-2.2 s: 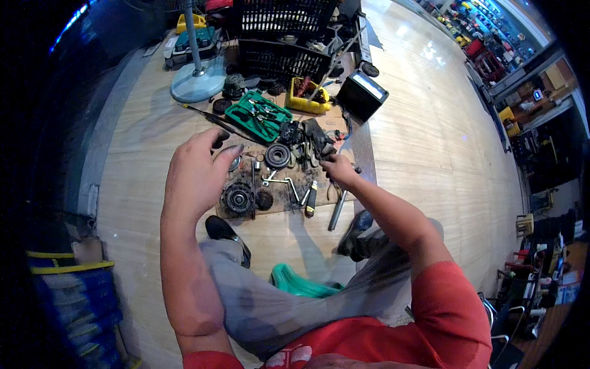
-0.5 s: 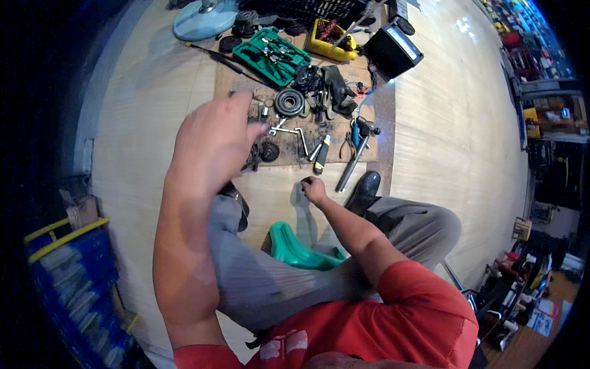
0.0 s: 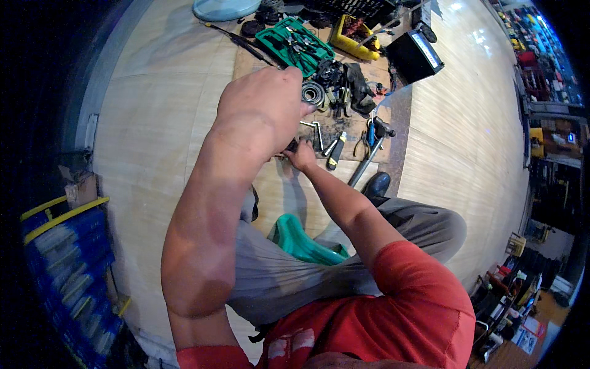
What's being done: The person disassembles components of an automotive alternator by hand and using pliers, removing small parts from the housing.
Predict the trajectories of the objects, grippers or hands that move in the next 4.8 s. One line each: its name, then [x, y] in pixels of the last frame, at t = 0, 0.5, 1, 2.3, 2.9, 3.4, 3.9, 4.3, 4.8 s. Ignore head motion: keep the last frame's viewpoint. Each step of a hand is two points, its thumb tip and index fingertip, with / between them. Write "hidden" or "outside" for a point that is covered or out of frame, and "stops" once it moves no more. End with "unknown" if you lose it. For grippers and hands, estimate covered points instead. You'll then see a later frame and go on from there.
dark finned alternator rotor: [291, 146] [298, 155] [306, 167] [488, 184] [483, 179] [473, 178] [473, 180] stops
left hand: [303, 107]/[286, 93] [296, 109]/[279, 93] [324, 111]/[307, 94] [347, 132]/[356, 124] [329, 136]/[337, 131] [326, 136]/[335, 129] [322, 134]/[335, 131] [322, 133]/[336, 130] [333, 137]/[343, 135]
right hand: [287, 153]/[300, 144] [275, 148]/[289, 138] [303, 160]/[310, 163] [376, 167]/[372, 154] [370, 154]/[358, 155] [363, 158]/[352, 156] stops

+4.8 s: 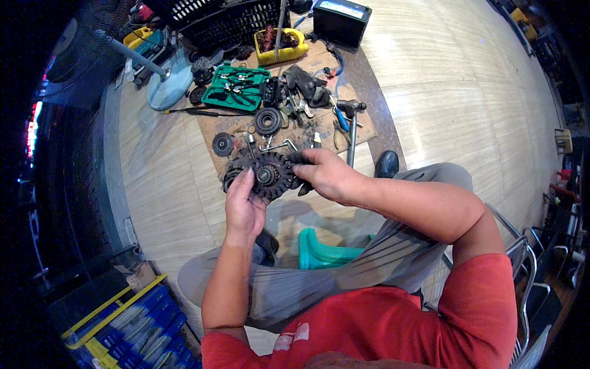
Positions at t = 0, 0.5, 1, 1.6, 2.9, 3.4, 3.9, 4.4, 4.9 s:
dark finned alternator rotor: [270, 175] [271, 175] [272, 175] [273, 175] [269, 175] [267, 177] [272, 177] [278, 174] [283, 173]
right hand: [293, 170]/[291, 170] [294, 170]/[292, 171] [294, 171]/[293, 171] [295, 170]/[293, 171] [291, 175]/[287, 171] [289, 177]/[285, 172] [291, 170]/[293, 172] [288, 174]/[292, 169] [287, 182]/[292, 167]

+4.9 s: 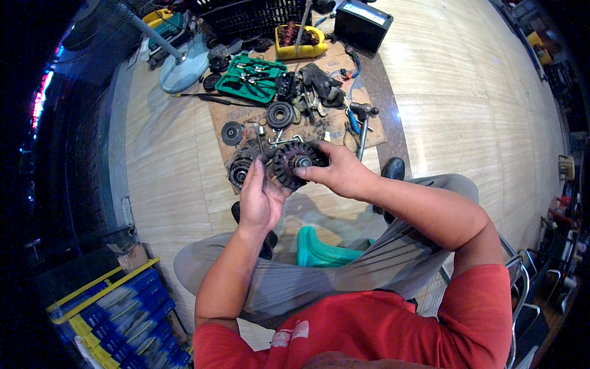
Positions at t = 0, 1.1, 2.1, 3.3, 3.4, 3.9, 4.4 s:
dark finned alternator rotor: [296, 164] [295, 161] [293, 156] [274, 164] [274, 164] [268, 164] [249, 161]
left hand: [256, 159]/[276, 147] [271, 165]/[275, 148] [277, 166]/[276, 143] [243, 153]/[264, 142] [242, 153]/[265, 144] [238, 151]/[265, 147] [217, 148]/[244, 139]
right hand: [300, 174]/[305, 160] [300, 170]/[303, 149] [295, 168]/[301, 150] [312, 218]/[314, 209] [325, 232]/[327, 227] [341, 299]/[343, 296] [317, 207]/[314, 205]

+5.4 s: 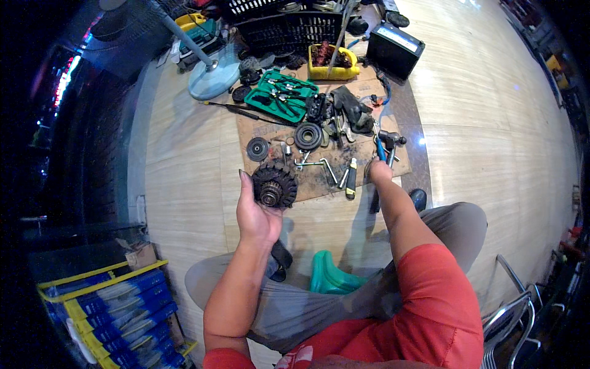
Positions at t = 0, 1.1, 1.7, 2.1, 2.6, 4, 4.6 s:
dark finned alternator rotor: [274, 185] [263, 168] [271, 159] [278, 152] [284, 149] [299, 161] [300, 162]
pliers with worn yellow handles: [371, 166] [338, 134] [296, 206] [296, 206] [305, 215] [338, 185] [337, 182]
left hand: [241, 173]/[271, 164] [226, 162]/[252, 148] [232, 155]/[262, 141] [240, 148]/[273, 134] [244, 143]/[280, 131] [263, 150]/[284, 141] [268, 154]/[283, 145]
right hand: [376, 162]/[377, 163] [336, 143]/[339, 134] [312, 204]/[313, 187] [300, 198]/[299, 186] [297, 203]/[290, 196] [345, 197]/[339, 166] [341, 197]/[339, 170]

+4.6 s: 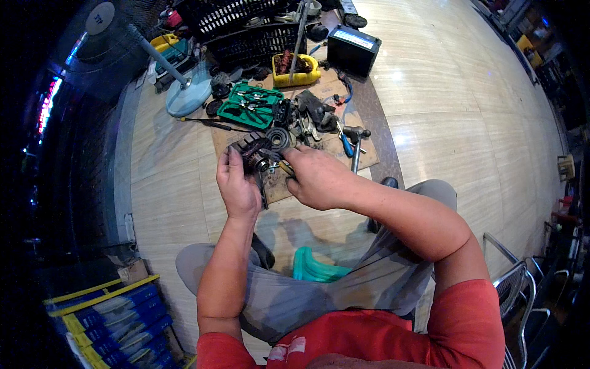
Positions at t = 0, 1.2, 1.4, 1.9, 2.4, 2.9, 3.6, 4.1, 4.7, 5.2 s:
left hand: [228, 150]/[241, 142] [231, 151]/[243, 145] [228, 151]/[244, 142] [218, 151]/[240, 141] [216, 154]/[240, 142] [224, 152]/[247, 142] [228, 151]/[247, 144] [232, 151]/[246, 146] [231, 153]/[245, 148] [222, 153]/[243, 143]
right hand: [294, 180]/[291, 157] [298, 172]/[295, 161] [300, 170]/[294, 159] [296, 168]/[287, 155] [294, 167]/[280, 149] [304, 167]/[294, 153] [304, 175]/[292, 152] [303, 173]/[296, 159] [301, 172]/[292, 157] [297, 169]/[290, 158]

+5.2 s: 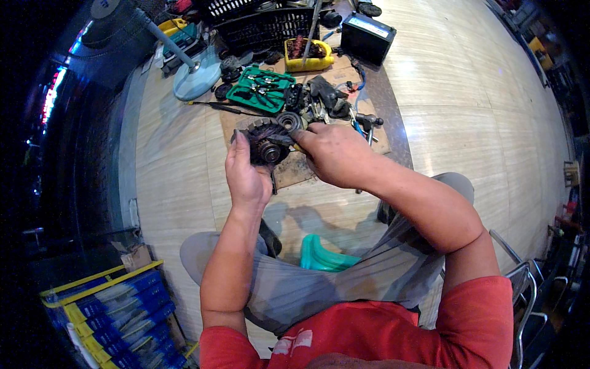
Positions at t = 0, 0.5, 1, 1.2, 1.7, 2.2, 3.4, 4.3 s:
dark finned alternator rotor: [267, 144] [268, 145] [261, 139] [266, 142] [284, 146] [291, 158] [288, 149] [285, 147]
pliers with worn yellow handles: [290, 142] [292, 142] [293, 160] [304, 137] [311, 136] [295, 148] [306, 126] [306, 110]
left hand: [234, 133]/[257, 125] [236, 133]/[258, 126] [228, 132]/[255, 121] [233, 133]/[259, 122] [249, 132]/[275, 126] [267, 137]/[285, 135] [256, 135]/[281, 128] [255, 138]/[278, 129]
right hand: [314, 153]/[306, 141] [317, 152]/[303, 138] [317, 164]/[303, 151] [321, 149]/[310, 131] [316, 139]/[313, 124] [310, 149]/[309, 144] [309, 135]/[313, 122] [301, 126]/[308, 120]

